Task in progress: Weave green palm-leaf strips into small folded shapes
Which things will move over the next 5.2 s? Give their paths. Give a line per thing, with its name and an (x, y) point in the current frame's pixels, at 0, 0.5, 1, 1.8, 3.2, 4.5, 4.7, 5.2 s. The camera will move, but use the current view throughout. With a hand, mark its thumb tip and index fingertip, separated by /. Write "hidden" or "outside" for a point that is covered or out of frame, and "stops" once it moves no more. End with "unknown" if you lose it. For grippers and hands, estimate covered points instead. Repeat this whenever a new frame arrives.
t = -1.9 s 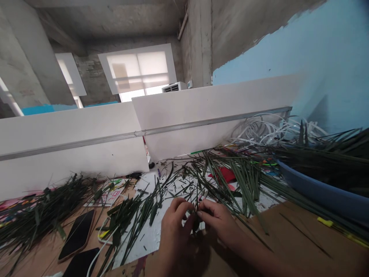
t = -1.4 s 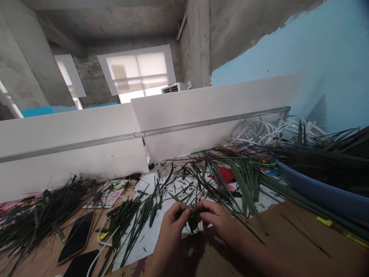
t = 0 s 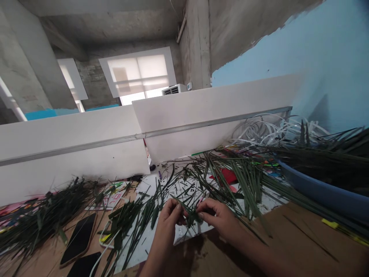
woven green palm-leaf piece: (192, 216) (194, 223) (196, 223) stops
left hand: (185, 202)/(182, 212) (194, 212)/(191, 217) (193, 215)/(195, 220) (195, 218)/(198, 220) (198, 216)/(195, 221) (195, 217)/(190, 213) (194, 220)/(192, 217) (191, 219)/(197, 215)
right hand: (199, 214)/(198, 215) (198, 216)/(195, 216) (198, 214)/(197, 213) (204, 212)/(199, 206) (207, 213)/(199, 204) (198, 215)/(201, 218) stops

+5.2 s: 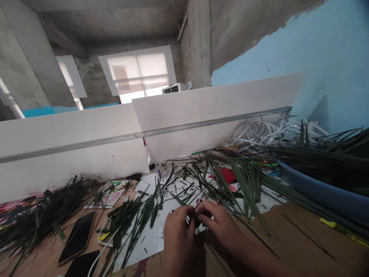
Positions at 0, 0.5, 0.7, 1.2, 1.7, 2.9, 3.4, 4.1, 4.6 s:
left hand: (190, 218)/(196, 214) (193, 214)/(195, 216) (195, 215)/(196, 216) (193, 216)/(196, 214) (198, 211)/(193, 215) (199, 217)/(193, 215) (198, 219)/(193, 215) (204, 228)/(199, 224) (196, 218)/(196, 219)

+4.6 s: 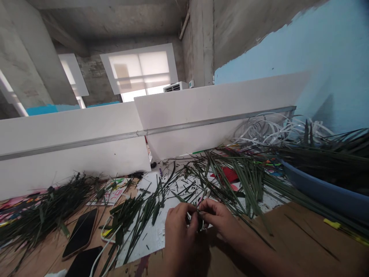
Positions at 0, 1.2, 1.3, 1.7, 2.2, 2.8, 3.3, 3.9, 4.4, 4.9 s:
woven green palm-leaf piece: (199, 219) (197, 214) (198, 215) (199, 213) (195, 212) (195, 214) (198, 210) (202, 210) (197, 207) (199, 209)
left hand: (198, 216)/(198, 218) (189, 202)/(188, 208) (189, 202)/(188, 208) (188, 201)/(186, 208) (181, 199)/(180, 207) (178, 196)/(178, 205) (196, 209)/(199, 205) (205, 212)/(199, 210) (199, 210)/(192, 211) (201, 211)/(198, 210)
right hand: (197, 214)/(201, 216) (200, 209)/(200, 208) (201, 209)/(200, 208) (201, 205)/(200, 204) (203, 208)/(198, 208) (204, 208)/(200, 210) (204, 203)/(201, 204) (207, 201)/(204, 204) (205, 204)/(205, 208) (204, 204)/(201, 204)

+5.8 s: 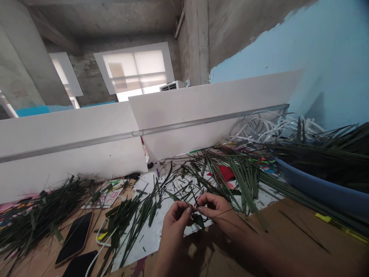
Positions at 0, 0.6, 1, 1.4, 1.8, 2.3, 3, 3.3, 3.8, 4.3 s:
left hand: (195, 206)/(191, 210) (200, 217)/(199, 218) (202, 210)/(200, 217) (199, 210)/(196, 212) (198, 217)/(194, 215) (196, 219)/(195, 217) (191, 216)/(196, 216) (192, 215)/(195, 214) (190, 215)/(194, 217) (192, 214)/(195, 212)
right hand: (197, 207)/(199, 207) (200, 213)/(196, 215) (201, 215)/(196, 214) (199, 210)/(198, 213) (197, 219)/(200, 223) (197, 219)/(194, 218) (196, 215)/(195, 213) stops

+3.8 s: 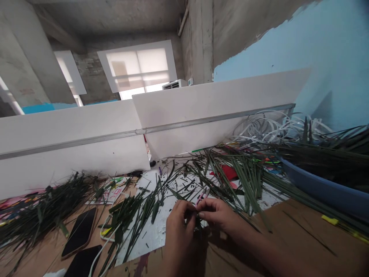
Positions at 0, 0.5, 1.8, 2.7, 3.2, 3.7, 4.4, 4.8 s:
woven green palm-leaf piece: (197, 219) (198, 219) (199, 219) (196, 221) (192, 214) (190, 212) stops
left hand: (193, 213)/(197, 215) (195, 212)/(199, 211) (196, 213)/(200, 213) (193, 216)/(198, 218) (187, 210)/(186, 215) (185, 208)/(182, 214) (184, 204)/(179, 212) (189, 203)/(184, 208)
right hand: (198, 216)/(198, 213) (198, 214)/(199, 214) (201, 212)/(202, 210) (203, 213)/(202, 215) (206, 214)/(207, 216) (208, 215)/(209, 215) (207, 214)/(208, 216) (203, 211)/(205, 215)

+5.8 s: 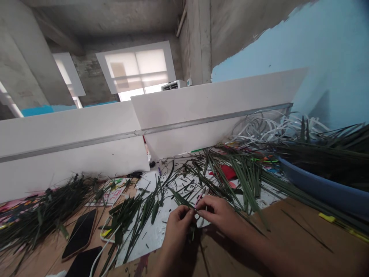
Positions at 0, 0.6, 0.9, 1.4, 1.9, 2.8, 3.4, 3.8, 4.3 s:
woven green palm-leaf piece: (192, 219) (194, 220) (195, 221) (196, 220) (195, 217) (199, 213) stops
left hand: (197, 210)/(195, 218) (197, 212)/(195, 214) (198, 217)/(194, 215) (197, 220)/(198, 217) (192, 213)/(196, 215) (194, 215)/(196, 217) (198, 216)/(197, 219) (193, 213)/(194, 215) (193, 212)/(194, 211)
right hand: (199, 210)/(197, 211) (198, 214)/(200, 218) (197, 214)/(200, 220) (201, 220)/(201, 220) (199, 218)/(199, 217) (203, 211)/(203, 208) (207, 207)/(204, 202) unknown

